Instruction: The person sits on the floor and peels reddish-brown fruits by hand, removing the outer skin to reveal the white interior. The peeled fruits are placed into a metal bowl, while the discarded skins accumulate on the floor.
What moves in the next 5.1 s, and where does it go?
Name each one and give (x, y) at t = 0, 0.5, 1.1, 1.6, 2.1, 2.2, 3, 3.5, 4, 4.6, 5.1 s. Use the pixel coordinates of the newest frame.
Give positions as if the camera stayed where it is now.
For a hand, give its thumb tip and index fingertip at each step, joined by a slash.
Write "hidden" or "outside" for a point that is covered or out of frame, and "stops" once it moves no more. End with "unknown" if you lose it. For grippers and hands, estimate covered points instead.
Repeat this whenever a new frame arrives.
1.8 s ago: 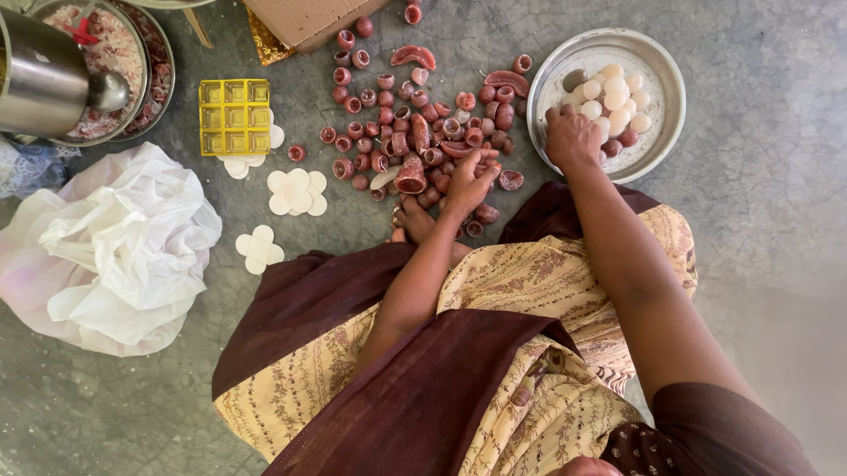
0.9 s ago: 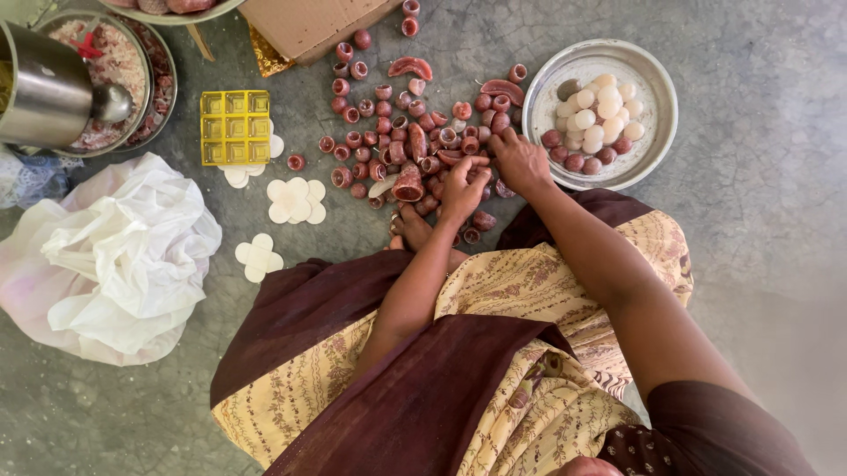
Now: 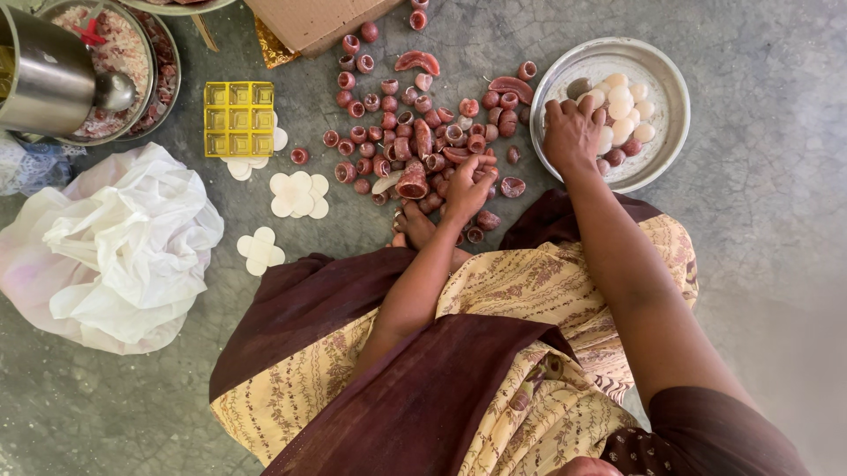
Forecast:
right hand: (551, 122)/(550, 113) (556, 128)/(558, 122) (520, 139)/(521, 122) (499, 139)/(503, 128) (548, 124)/(548, 112) (548, 128)/(552, 109) (590, 104)/(583, 98) (554, 111)/(559, 90) (561, 104)/(573, 94) (557, 110)/(562, 100) (504, 121)/(504, 106)

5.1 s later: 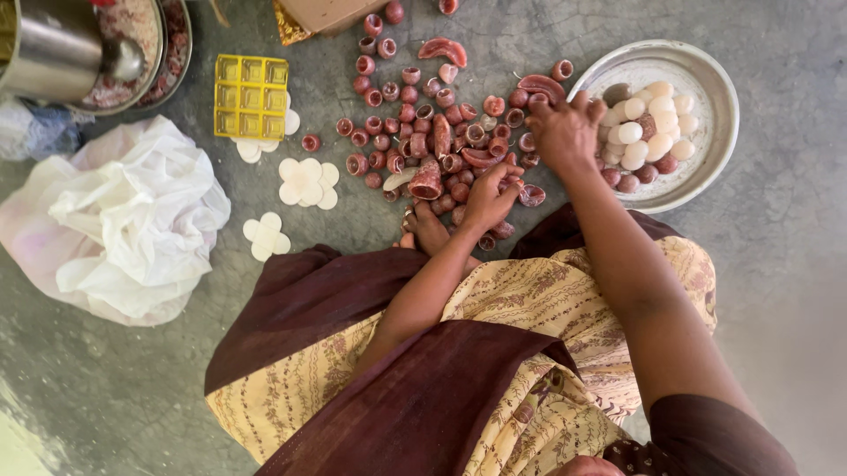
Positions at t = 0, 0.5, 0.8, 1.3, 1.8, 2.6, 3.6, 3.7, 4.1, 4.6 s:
small round red shell: (537, 102) (542, 106) (616, 91) (607, 98) (639, 89) (630, 102) stops
right hand: (531, 122)/(533, 105) (535, 132)/(541, 107) (617, 108)/(615, 76) (611, 112)/(605, 82) (646, 90)/(632, 81) (646, 107)/(622, 96) (642, 100)/(630, 92) stops

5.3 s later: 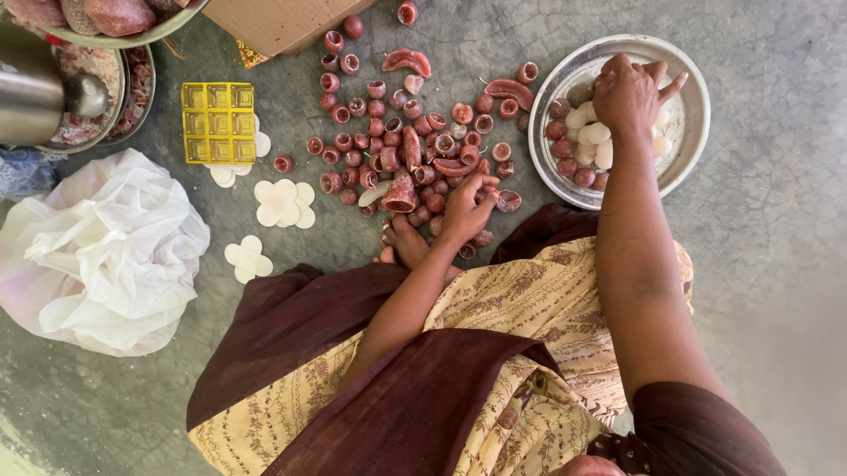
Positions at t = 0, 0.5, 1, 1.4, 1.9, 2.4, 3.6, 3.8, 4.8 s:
small round dull purple shell: hidden hidden hidden hidden hidden (639, 54) (648, 75) (655, 64) (639, 65)
right hand: (609, 85)/(605, 77) (607, 84)/(603, 71) (624, 93)/(601, 72) (617, 82)/(611, 54) (509, 117)/(506, 105) (625, 70)/(641, 47) (662, 82)/(655, 56) (651, 72)/(660, 41) (633, 66)/(651, 51)

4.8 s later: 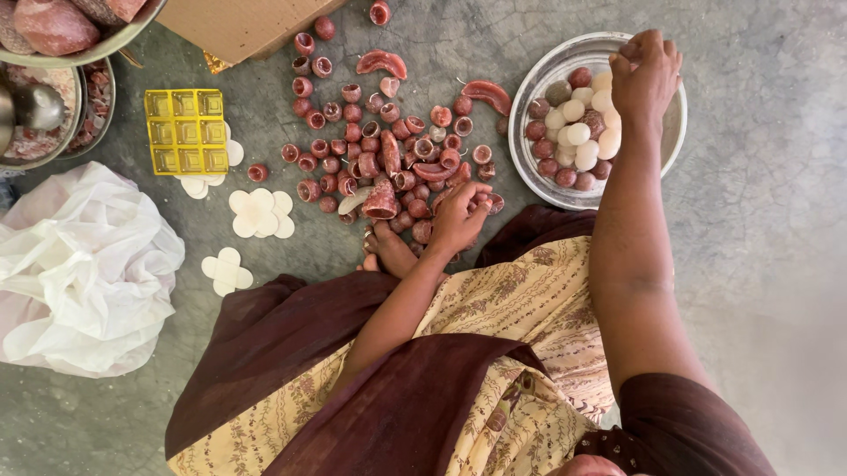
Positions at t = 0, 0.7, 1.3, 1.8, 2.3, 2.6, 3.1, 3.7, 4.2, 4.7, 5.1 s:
round steel plate: (598, 120) (598, 120) (598, 120) (598, 120) (598, 120) (598, 120) (598, 120) (598, 120) (593, 122) (580, 123) (549, 108)
small round dull purple shell: (622, 61) (607, 66) (589, 72) stops
small round red shell with stem: (462, 104) (462, 104) (462, 104) (585, 88) (650, 88) (644, 89) (638, 110) stops
right hand: (616, 61)/(633, 46) (601, 62)/(616, 47) (492, 95)/(477, 88) (583, 102)/(574, 79) (661, 89)/(652, 79) (656, 88)/(650, 75) (481, 138)/(467, 120) (663, 116)/(669, 111) (639, 131)/(660, 117) (633, 117)/(659, 121) (611, 108)/(629, 104)

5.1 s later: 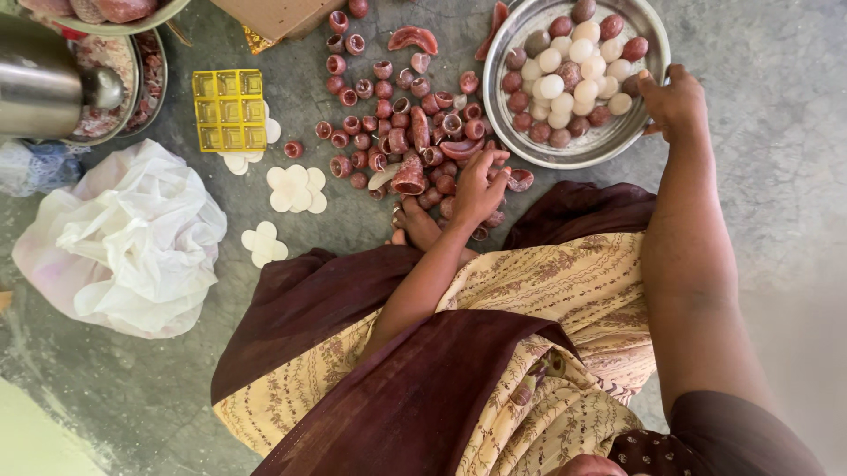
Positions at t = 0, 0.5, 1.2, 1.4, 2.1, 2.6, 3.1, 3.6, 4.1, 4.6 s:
round steel plate: (576, 78) (561, 34) stops
small round brownish shell: hidden hidden hidden hidden hidden hidden hidden (500, 88) (508, 99) (520, 98)
left hand: (508, 169)/(505, 154) (495, 168)/(490, 140) (521, 123)/(512, 95) (521, 115)/(513, 91) (522, 109)/(509, 94) (535, 65)/(507, 63) (499, 80)/(504, 104) (508, 80)/(511, 95) (523, 101)/(510, 80) (537, 102)/(520, 79)
right hand: (642, 75)/(662, 72) (608, 113)/(629, 77) (662, 34)/(664, 11) (710, 2)/outside (641, 37)/(630, 21) (649, 47)/(635, 41) (529, 108)/(526, 64) (551, 54)/(553, 26) (635, 12)/outside (600, 28)/(601, 4)

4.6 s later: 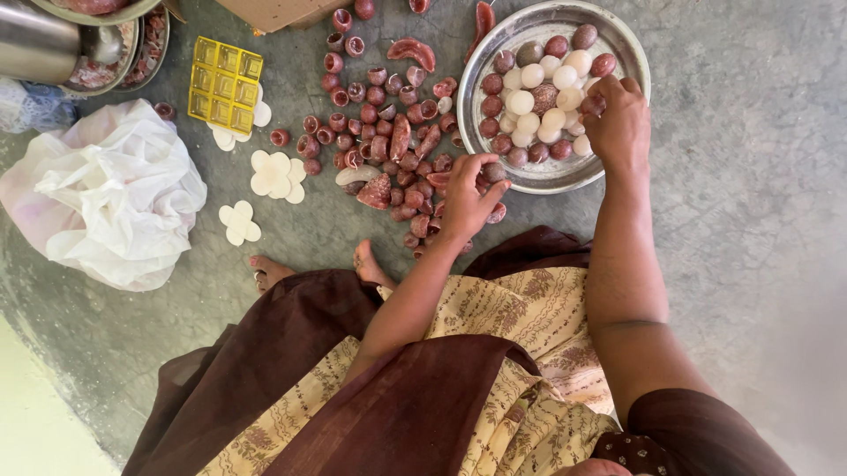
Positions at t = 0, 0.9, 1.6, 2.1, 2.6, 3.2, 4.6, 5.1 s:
small round brownish shell: (494, 173) (494, 133) (575, 166) (577, 170) (567, 170) stops
small hollow red shell: (307, 147) (307, 147) (307, 147) (307, 147) (307, 147) (290, 145) (327, 132) (485, 136)
left hand: (508, 184)/(496, 157) (504, 141)/(491, 117) (586, 180)/(578, 159) (583, 177)/(582, 164) (447, 144)/(445, 134) (290, 143)/(276, 131) (335, 138)/(331, 125) (482, 152)/(484, 140)
right hand: (588, 118)/(593, 96) (584, 104)/(595, 83) (594, 91)/(601, 75) (598, 95)/(603, 77) (576, 108)/(577, 96) (563, 90)/(567, 80) (573, 80)/(574, 73) (489, 145)/(478, 121)

